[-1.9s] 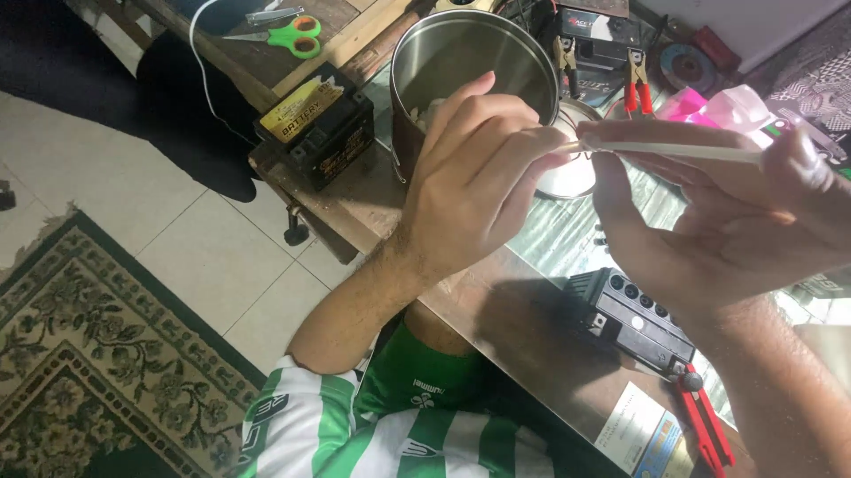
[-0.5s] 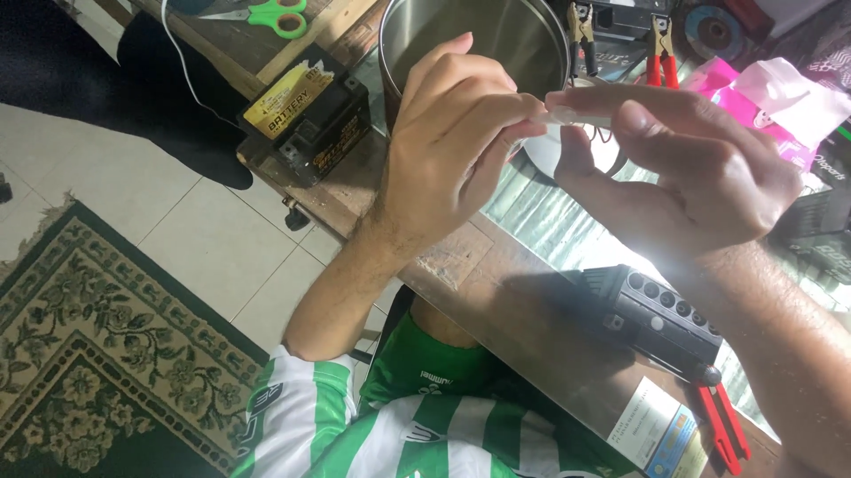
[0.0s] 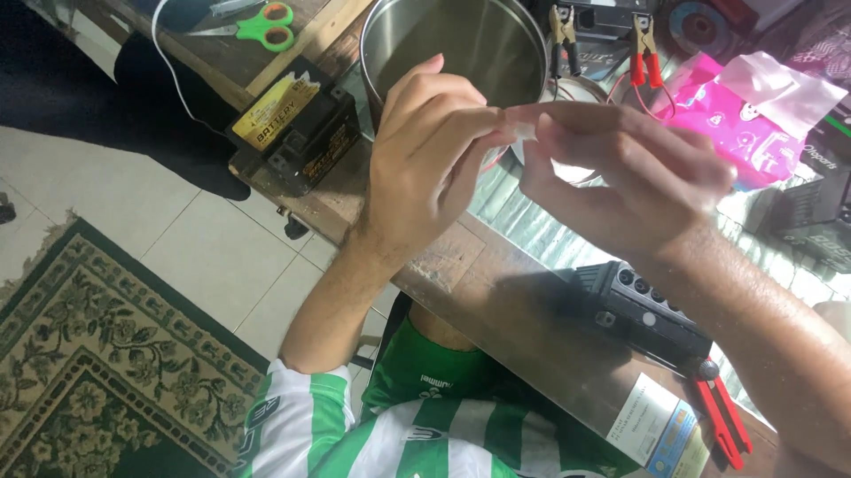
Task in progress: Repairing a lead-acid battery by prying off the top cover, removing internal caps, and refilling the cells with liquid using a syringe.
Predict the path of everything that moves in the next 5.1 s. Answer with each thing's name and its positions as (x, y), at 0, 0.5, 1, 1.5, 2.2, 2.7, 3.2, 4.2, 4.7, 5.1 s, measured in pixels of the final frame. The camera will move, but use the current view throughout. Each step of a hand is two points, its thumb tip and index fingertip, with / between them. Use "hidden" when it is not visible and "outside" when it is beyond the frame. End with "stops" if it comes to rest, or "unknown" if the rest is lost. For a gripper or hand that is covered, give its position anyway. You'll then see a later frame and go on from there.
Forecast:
thin clear syringe with white plunger: (521, 130) (531, 133) (551, 175) (585, 187) outside (816, 341) (786, 335) (749, 311) (753, 308) (756, 318)
left hand: (502, 128)/(509, 124) (509, 148)/(508, 137) (532, 181)/(531, 163) (552, 184)/(562, 168) (838, 351)/outside (786, 332)/(818, 326) (767, 338)/(797, 323) (729, 310)/(717, 297) (709, 298)/(715, 294) (705, 294)/(706, 295)
right hand: (544, 124)/(547, 146) (520, 145)/(537, 83) (523, 201)/(538, 188) (629, 186)/(644, 147) outside (827, 345)/outside (804, 344)/(818, 341) (774, 306)/(802, 310) (805, 319)/outside outside/(849, 352)

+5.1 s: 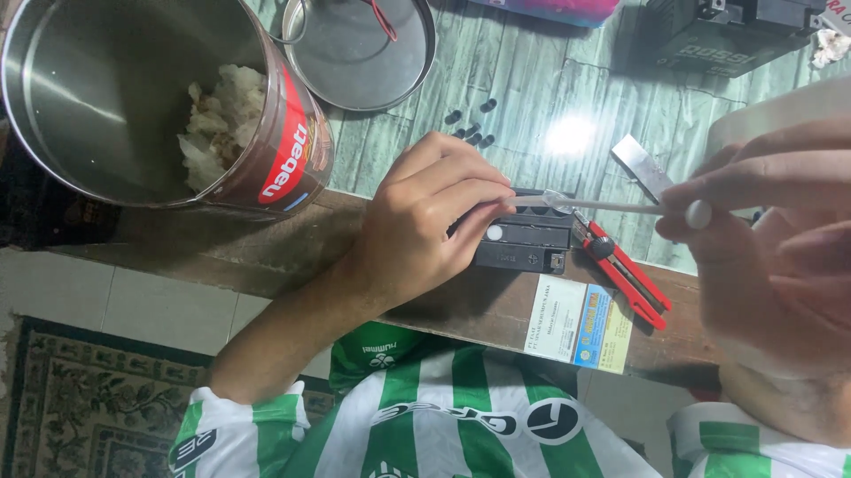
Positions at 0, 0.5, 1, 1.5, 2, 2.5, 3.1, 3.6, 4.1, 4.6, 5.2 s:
thin clear syringe with white plunger: (572, 203) (561, 199) (561, 200) (562, 202) (562, 203) (559, 201) (616, 224) (323, 190) (230, 135) (139, 134) (181, 121)
left hand: (513, 196)/(510, 198) (517, 200)/(505, 196) (511, 198)/(502, 192) (512, 198)/(504, 190) (510, 198)/(504, 192) (507, 200)/(499, 191) (520, 195)/(518, 172) (197, 166)/(128, 165) (118, 134)/(96, 127) (102, 127)/(96, 122) (160, 97)/(95, 83)
right hand: (681, 159)/(673, 205) (539, 204)/(530, 176) (552, 211)/(524, 188) (550, 210)/(525, 191) (549, 214)/(524, 190) (528, 191)/(522, 191) (541, 203)/(560, 197) (326, 159)/(326, 76) (276, 131)/(189, 91) (239, 102)/(25, 134) unknown

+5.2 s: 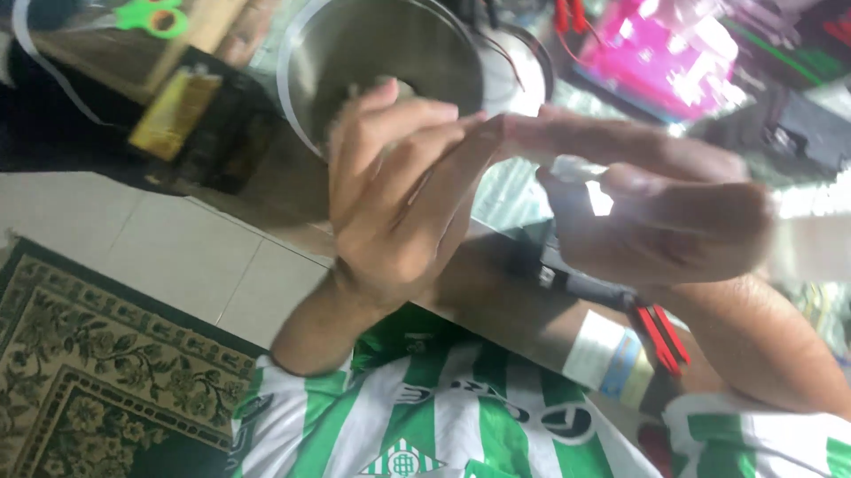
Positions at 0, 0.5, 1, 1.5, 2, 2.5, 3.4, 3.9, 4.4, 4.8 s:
thin clear syringe with white plunger: (552, 162) (748, 255) (667, 234) (633, 229) (622, 231) (640, 232) (645, 205) (628, 215) (611, 219) (608, 222)
left hand: (505, 135)/(496, 124) (703, 259)/(691, 242) (643, 243)/(637, 225) (615, 237)/(612, 225) (601, 231)/(601, 223) (596, 231)/(600, 225) (590, 229)/(588, 218) stops
right hand: (562, 158)/(624, 169) (743, 254)/(844, 275) (671, 234)/(727, 243) (637, 223)/(658, 226) (664, 219)/(692, 251) (737, 225)/(802, 266) (633, 210)/(794, 178) (644, 203)/(687, 209) (625, 208)/(642, 212) (634, 203)/(639, 216)

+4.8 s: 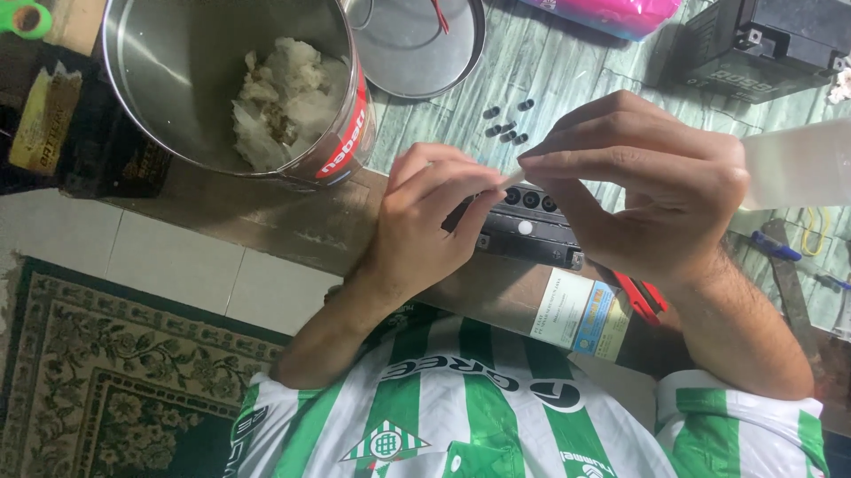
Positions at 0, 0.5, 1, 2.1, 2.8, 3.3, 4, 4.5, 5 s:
thin clear syringe with white plunger: (513, 178) (533, 177) (544, 177) (511, 236) (263, 149) (591, 192) (555, 183) (543, 184) (543, 183)
left hand: (501, 188)/(501, 179) (497, 186)/(501, 180) (500, 187)/(502, 181) (418, 186)/(386, 192) (254, 122)/(222, 109) (585, 228)/(588, 189) (561, 203)/(556, 177) (542, 199)/(544, 178) (532, 195)/(532, 170)
right hand: (531, 153)/(530, 170) (595, 140)/(667, 198) (642, 117)/(732, 205) (696, 305)/(672, 294) (304, 142)/(293, 187) (615, 152)/(621, 179) (569, 165)/(573, 177) (551, 180)/(557, 183) (565, 175)/(574, 183)

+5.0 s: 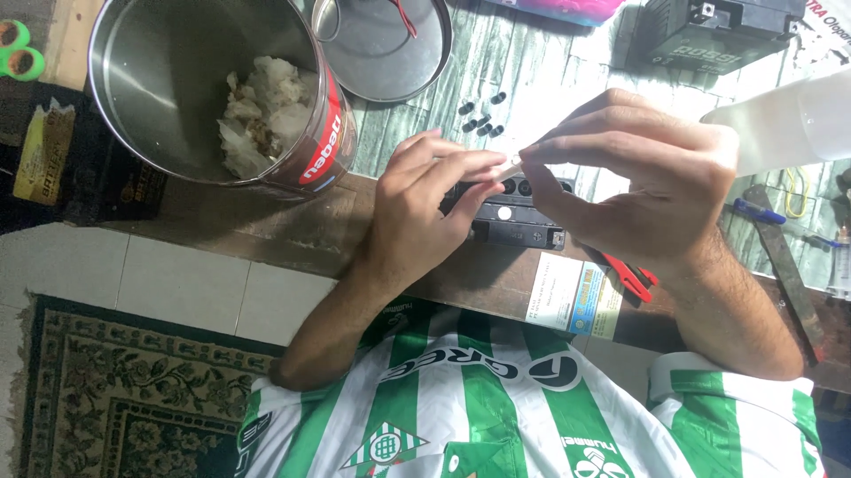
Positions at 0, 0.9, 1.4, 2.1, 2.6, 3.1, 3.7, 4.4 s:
thin clear syringe with white plunger: (508, 166) (536, 158) stops
right hand: (522, 155)/(530, 160) (616, 154)/(738, 76) (559, 163)/(590, 99) (522, 161)/(558, 101) (518, 166)/(549, 109) (517, 166)/(550, 109) (584, 143)/(644, 93) (566, 138)/(591, 122)

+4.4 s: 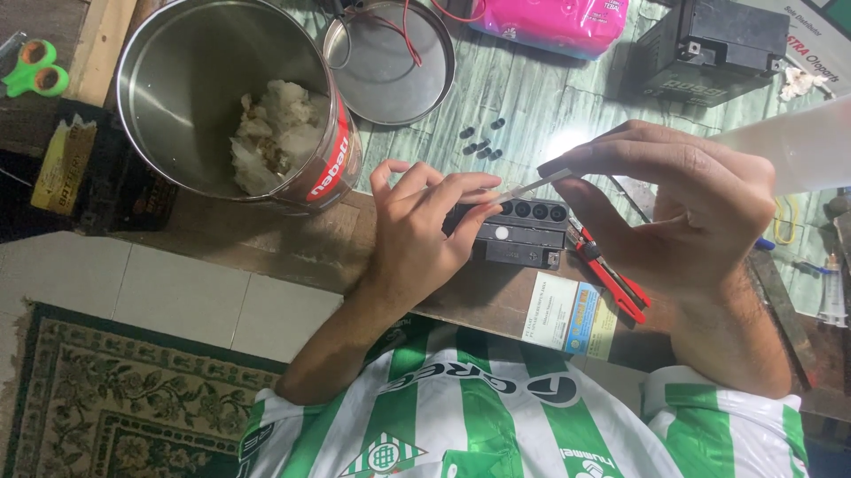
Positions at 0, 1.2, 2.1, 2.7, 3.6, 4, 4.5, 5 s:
thin clear syringe with white plunger: (529, 187) (529, 188) (528, 188) (563, 259) (251, 193) (246, 178) (253, 172) (620, 132)
left hand: (497, 199)/(493, 182) (496, 198)/(492, 184) (495, 199)/(492, 186) (490, 204)/(479, 188) (221, 157)/(234, 169) (206, 169)/(228, 163) (252, 171)/(238, 156) (529, 199)/(525, 136)
right hand: (558, 168)/(580, 155) (555, 175)/(581, 158) (551, 177)/(577, 158) (544, 240)/(587, 272) (272, 202)/(220, 249) (282, 188)/(224, 209) (276, 193)/(240, 189) (558, 127)/(591, 131)

